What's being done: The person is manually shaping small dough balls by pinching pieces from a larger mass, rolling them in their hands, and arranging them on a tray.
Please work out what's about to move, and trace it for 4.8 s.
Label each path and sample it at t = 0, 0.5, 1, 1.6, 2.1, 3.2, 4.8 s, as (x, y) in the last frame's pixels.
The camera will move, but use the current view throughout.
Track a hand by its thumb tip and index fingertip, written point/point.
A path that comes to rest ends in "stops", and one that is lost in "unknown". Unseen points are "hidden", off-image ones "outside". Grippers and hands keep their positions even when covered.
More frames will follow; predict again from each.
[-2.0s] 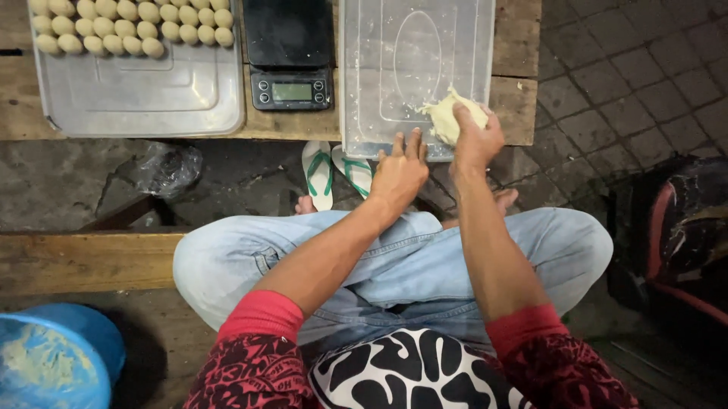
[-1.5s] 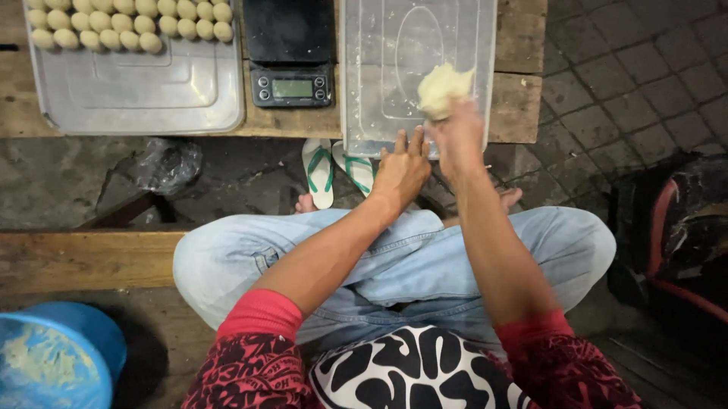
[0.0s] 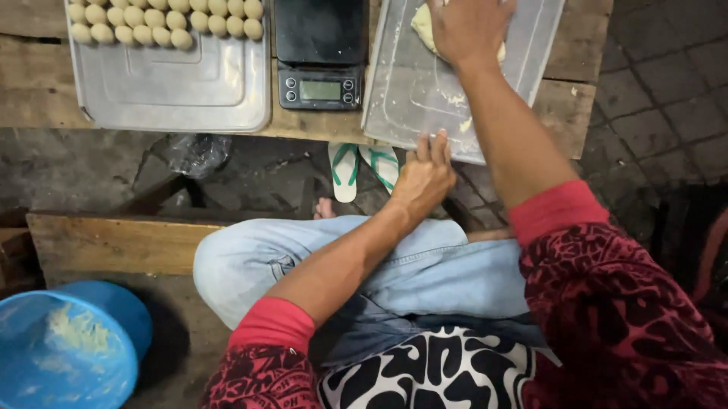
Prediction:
large lump of pale yellow dough: (453, 28) (440, 97) (435, 32) (497, 60) (464, 87) (456, 76) hidden
clear flour-dusted plastic lid: (461, 55) (454, 52) (459, 51) (447, 52) (446, 58) (453, 52) (450, 60)
left hand: (440, 160)/(439, 139) (437, 168)/(443, 156) (448, 164)/(455, 159) (451, 162)/(452, 164) (445, 169)/(449, 168) (445, 162)/(448, 163) (442, 160)/(445, 163)
right hand: outside (419, 122)/(418, 82) (406, 46)/(423, 10) (493, 59)/(521, 9) (435, 90)/(474, 57) (466, 73)/(472, 50) unknown

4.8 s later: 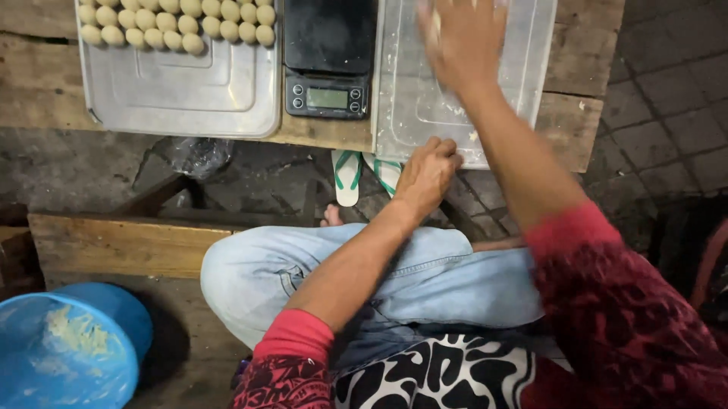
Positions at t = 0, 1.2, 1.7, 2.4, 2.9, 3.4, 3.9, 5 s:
small dough ball: hidden hidden hidden hidden hidden hidden (463, 85) (351, 17)
clear flour-dusted plastic lid: (464, 61) (484, 52) stops
left hand: (453, 163)/(456, 165) (509, 207)/(500, 206) (515, 214)/(499, 232) (452, 123)/(460, 99) (455, 86)/(457, 73) (461, 82)/(463, 70) (458, 98)/(460, 93) (376, 29)/(370, 6)

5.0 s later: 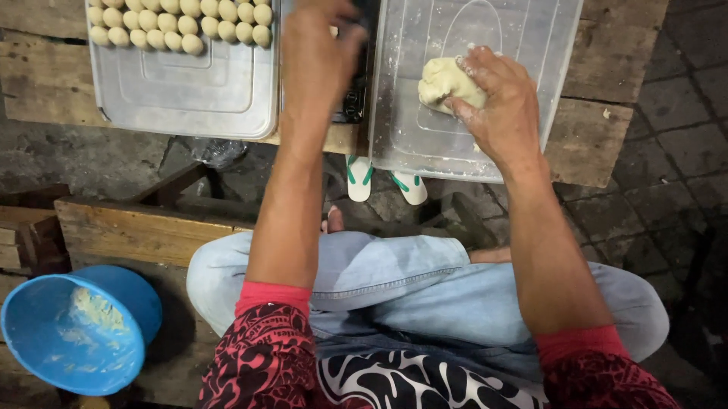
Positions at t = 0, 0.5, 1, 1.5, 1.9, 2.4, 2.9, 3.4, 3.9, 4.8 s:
left hand: (359, 42)/(352, 20) (431, 102)/(433, 93) (412, 113)/(420, 103) (327, 20)/(329, 18) (324, 28)/(318, 17) (311, 5)/(300, 12) (351, 43)/(346, 29) (414, 96)/(419, 96) (399, 77)/(399, 71) (325, 27)/(321, 24)
right hand: (453, 107)/(464, 64) (454, 106)/(467, 61) (458, 102)/(469, 61) (455, 106)/(468, 64) (459, 106)/(469, 64) (478, 93)/(487, 50) (504, 75)/(513, 43) (459, 100)/(471, 57) (444, 107)/(448, 67) (457, 94)/(468, 62)

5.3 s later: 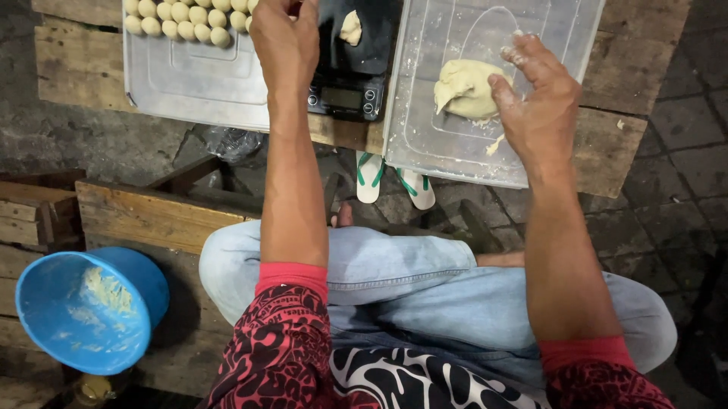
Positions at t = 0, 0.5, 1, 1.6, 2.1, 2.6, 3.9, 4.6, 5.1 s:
small dough ball: (350, 27) (353, 31) (472, 61) (492, 75) (478, 72) hidden hidden hidden hidden
left hand: (314, 0)/(311, 2) (349, 33)/(352, 23) (469, 65)/(466, 52) (487, 93)/(505, 62) (470, 71)/(483, 56) (454, 60)/(474, 51) (428, 110)/(468, 68) (425, 69)/(464, 45) (458, 86)/(484, 82)
right hand: (497, 87)/(506, 56) (495, 84)/(501, 52) (476, 74)/(485, 52) (499, 80)/(499, 75) (475, 85)/(487, 78) (448, 105)/(456, 91) (416, 149)/(427, 74) (415, 128)/(427, 59) (453, 93)/(475, 26)

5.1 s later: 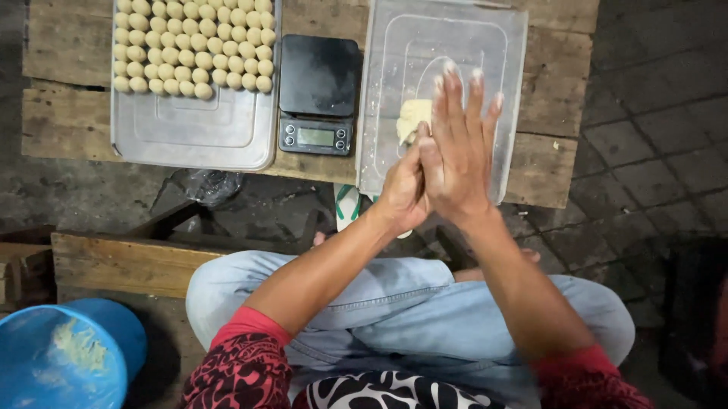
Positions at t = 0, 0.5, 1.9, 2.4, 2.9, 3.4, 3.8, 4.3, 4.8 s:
small dough ball: hidden (416, 160) hidden hidden hidden (423, 163) (404, 144) (380, 120) (357, 95)
left hand: (421, 140)/(444, 135) (396, 109)/(432, 99) (389, 104)/(423, 104) (401, 125)/(430, 103) (434, 146)/(453, 140) (413, 115)/(444, 110) (403, 115)/(429, 116) (373, 93)/(415, 79) (376, 99)/(374, 77)
right hand: (416, 149)/(429, 94) (407, 172)/(417, 110) (391, 185)/(402, 122) (388, 172)/(392, 113) (434, 143)/(433, 91) (415, 166)/(419, 116) (407, 166)/(415, 115) (387, 178)/(387, 121) (491, 112)/(480, 76)

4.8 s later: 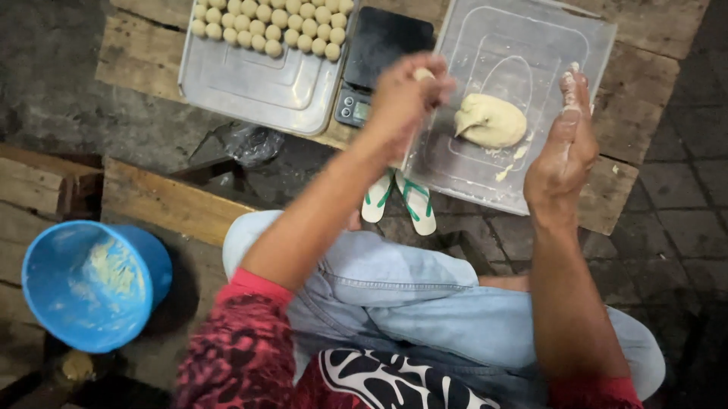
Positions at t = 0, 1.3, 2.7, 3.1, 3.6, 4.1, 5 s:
small dough ball: (423, 77) hidden (298, 52) stops
small torn piece of dough: hidden hidden hidden hidden (524, 117) (536, 108) (496, 119)
left hand: (440, 85)/(442, 63) (286, 64)/(265, 22) (468, 186)/(477, 174) (469, 188)/(476, 181) (474, 191)/(473, 193) (466, 188)/(472, 183) (489, 120)/(486, 109)
right hand: (568, 116)/(562, 77) (530, 114)/(551, 85) (489, 130)/(494, 111) (502, 129)/(503, 114) (515, 125)/(523, 112) (541, 112)/(540, 94) (511, 125)/(509, 117)

